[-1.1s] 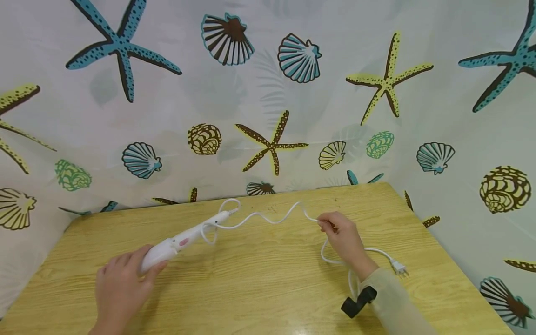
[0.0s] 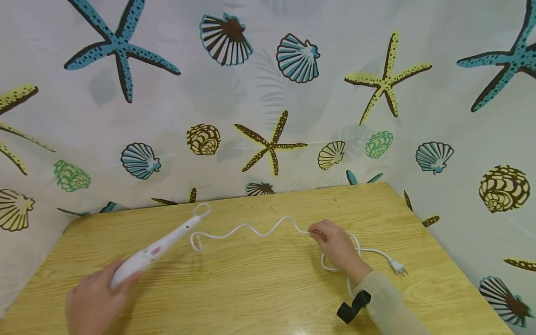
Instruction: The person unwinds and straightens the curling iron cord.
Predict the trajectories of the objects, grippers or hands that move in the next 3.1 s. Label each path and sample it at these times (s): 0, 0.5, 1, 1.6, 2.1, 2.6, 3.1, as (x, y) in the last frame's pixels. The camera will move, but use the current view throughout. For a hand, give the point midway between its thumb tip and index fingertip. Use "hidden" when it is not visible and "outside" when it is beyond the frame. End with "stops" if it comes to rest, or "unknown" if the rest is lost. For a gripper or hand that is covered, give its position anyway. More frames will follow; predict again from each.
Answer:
white curling iron: (156, 250) (145, 254) (138, 261) (138, 261) (140, 261) (144, 266) (144, 267)
white power cord with plug: (301, 231) (297, 237) (291, 240) (284, 246) (278, 252) stops
left hand: (134, 256) (123, 262) (116, 267) (116, 267) (119, 268) stops
right hand: (291, 227) (288, 231) (282, 235) (275, 241) (269, 249) (266, 254) (264, 250)

